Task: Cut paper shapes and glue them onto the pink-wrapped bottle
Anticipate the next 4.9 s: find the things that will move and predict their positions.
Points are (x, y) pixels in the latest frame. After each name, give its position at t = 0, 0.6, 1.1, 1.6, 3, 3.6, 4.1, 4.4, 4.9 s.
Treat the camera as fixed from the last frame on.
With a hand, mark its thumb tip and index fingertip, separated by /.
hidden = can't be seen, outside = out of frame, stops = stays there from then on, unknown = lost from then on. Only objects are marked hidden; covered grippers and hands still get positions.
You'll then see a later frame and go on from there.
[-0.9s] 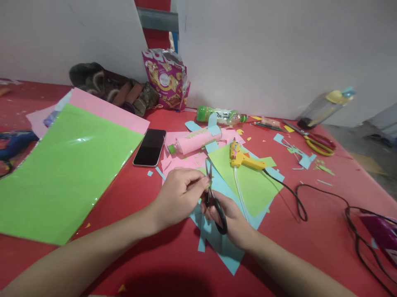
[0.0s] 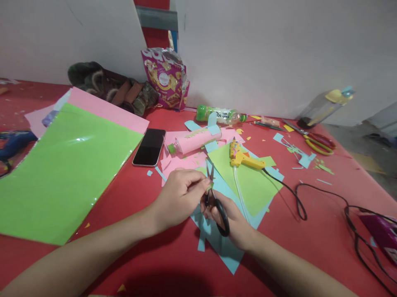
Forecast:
black-handled scissors: (212, 197) (211, 197) (212, 191) (210, 193) (206, 206) (206, 210) (206, 210) (206, 209) (216, 190)
small green paper piece: (210, 185) (212, 186) (208, 178) (206, 175) (191, 181) (188, 183) (188, 184) (188, 184) (191, 184)
left hand: (209, 179)/(203, 200) (209, 181)/(203, 201) (207, 175)/(200, 193) (205, 172)/(196, 189) (190, 189)/(178, 197) (187, 191)/(178, 200) (187, 191)/(178, 200) (186, 189)/(175, 198) (193, 186)/(180, 195)
right hand: (210, 206)/(205, 212) (212, 207)/(205, 210) (218, 205)/(204, 206) (218, 208)/(198, 204) (213, 225)/(202, 226) (212, 226)/(206, 230) (212, 226)/(209, 231) (211, 225)/(210, 230) (219, 208)/(208, 206)

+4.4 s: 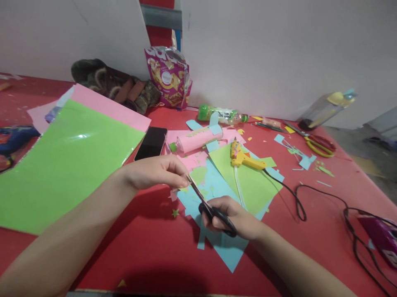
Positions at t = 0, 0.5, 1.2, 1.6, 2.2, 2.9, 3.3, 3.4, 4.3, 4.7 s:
black-handled scissors: (207, 207) (218, 189) (233, 185) (233, 185) (232, 185) (228, 187) (228, 187) (228, 187) (226, 189) (225, 190)
small green paper piece: (190, 181) (193, 183) (211, 194) (210, 196) (211, 194) (206, 196) (206, 196) (206, 196) (204, 195) (203, 196)
left hand: (188, 187)/(177, 195) (194, 185)/(182, 193) (211, 193)/(202, 203) (212, 197)/(203, 209) (211, 193)/(201, 204) (200, 195)/(203, 203) (204, 192)/(201, 201) (202, 189)/(200, 199) (193, 171)/(194, 175) (163, 148)/(154, 134)
right hand: (212, 222)/(210, 228) (220, 206)/(209, 205) (210, 194)/(221, 191) (211, 192)/(223, 189) (209, 196)/(222, 189) (209, 199)/(220, 195) stops

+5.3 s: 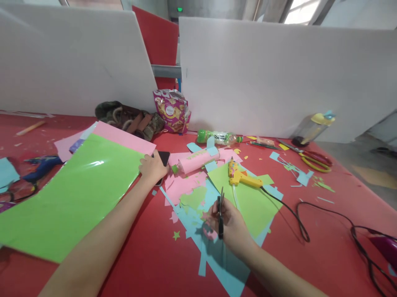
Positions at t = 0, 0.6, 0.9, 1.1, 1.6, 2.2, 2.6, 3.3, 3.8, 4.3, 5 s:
black-handled scissors: (221, 212) (221, 211) (220, 212) (220, 213) (221, 211) (227, 206) (223, 208) (218, 213) (217, 213) (218, 213) (218, 202)
small green paper piece: (202, 216) (203, 215) (203, 216) (203, 217) (203, 216) (208, 209) (207, 211) (205, 214) (205, 214) (205, 214) (204, 175)
left hand: (168, 163)/(156, 153) (169, 161)/(158, 154) (171, 161)/(166, 156) (179, 170)/(175, 166) (185, 167)/(184, 162) (206, 208)/(211, 222) (209, 213)/(210, 226) (205, 213)/(203, 227) (203, 212)/(204, 225) (204, 214)/(203, 227) (202, 174)/(199, 187)
right hand: (203, 217)/(215, 214) (205, 215)/(216, 215) (205, 217)/(215, 215) (205, 216)/(214, 216) (204, 214)/(214, 213) (208, 208)/(219, 208) (206, 212)/(216, 211) (205, 214)/(213, 214) (205, 215)/(213, 215) (205, 216)/(212, 215) (215, 208)/(208, 207)

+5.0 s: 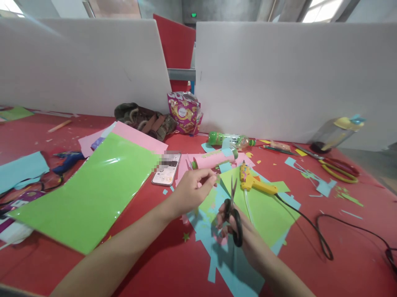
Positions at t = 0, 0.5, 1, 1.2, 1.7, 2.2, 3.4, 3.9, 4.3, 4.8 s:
black-handled scissors: (231, 208) (228, 211) (247, 212) (257, 210) (255, 213) (254, 211) (255, 210) (255, 209) (253, 210) (236, 212)
small green paper piece: (217, 178) (211, 178) (221, 199) (226, 216) (226, 222) (227, 217) (227, 215) (227, 215) (227, 216) (220, 192)
left hand: (216, 178)/(212, 191) (209, 176)/(203, 190) (219, 197)/(215, 210) (223, 212)/(214, 223) (225, 218)/(217, 231) (226, 215)/(219, 228) (226, 214)/(223, 224) (227, 213)/(222, 224) (225, 213)/(220, 225) (219, 190)/(216, 199)
right hand: (229, 214)/(220, 212) (225, 218)/(218, 224) (230, 219)/(230, 218) (230, 216)/(236, 215) (227, 214)/(235, 215) (227, 212)/(236, 215) (230, 211)/(239, 212) (229, 212)/(238, 212) (227, 213)/(237, 214) (228, 216)/(224, 218)

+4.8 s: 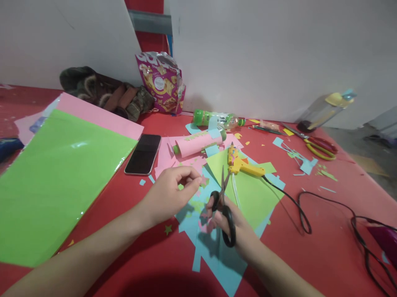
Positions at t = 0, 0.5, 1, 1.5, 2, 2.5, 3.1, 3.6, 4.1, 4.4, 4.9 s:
black-handled scissors: (223, 202) (213, 213) stops
small green paper piece: (205, 181) (203, 179) (205, 183) (205, 184) (205, 186) (206, 186) (207, 187) (207, 187) (207, 186) (207, 188) (208, 190)
left hand: (203, 179)/(200, 189) (201, 178)/(199, 188) (203, 181)/(200, 193) (203, 183)/(201, 194) (202, 182)/(199, 195) (204, 183)/(200, 195) (203, 185)/(201, 197) (204, 185)/(203, 197) (204, 184)/(202, 196) (203, 186)/(201, 199) (202, 189)/(199, 202)
right hand: (214, 210)/(210, 208) (206, 225)/(202, 224) (208, 226)/(203, 228) (207, 225)/(205, 230) (208, 226)/(204, 229) (213, 227)/(202, 232) (212, 227)/(202, 231) (213, 227)/(204, 231) (212, 225)/(206, 230) (212, 228)/(204, 232) (215, 230)/(203, 233)

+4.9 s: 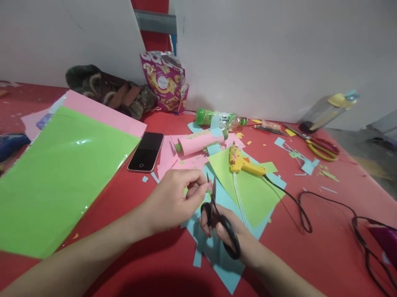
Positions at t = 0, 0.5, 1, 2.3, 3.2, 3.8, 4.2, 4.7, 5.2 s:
black-handled scissors: (214, 210) (214, 211) (213, 213) (245, 198) (220, 204) (212, 210) stops
small green paper piece: (210, 186) (210, 188) (208, 189) (219, 204) (206, 179) (208, 186) (208, 189) stops
left hand: (205, 185)/(202, 198) (206, 186)/(202, 198) (204, 187)/(200, 198) (218, 202)/(211, 215) (204, 177)/(201, 187) (206, 184)/(200, 195) (207, 186)/(200, 198) stops
right hand: (218, 225)/(205, 228) (219, 228)/(206, 231) (215, 230)/(206, 232) (220, 199)/(224, 205) (212, 213)/(206, 210) (210, 226)/(201, 225) (211, 228)/(201, 226) (212, 228)/(201, 228) (214, 228)/(204, 229)

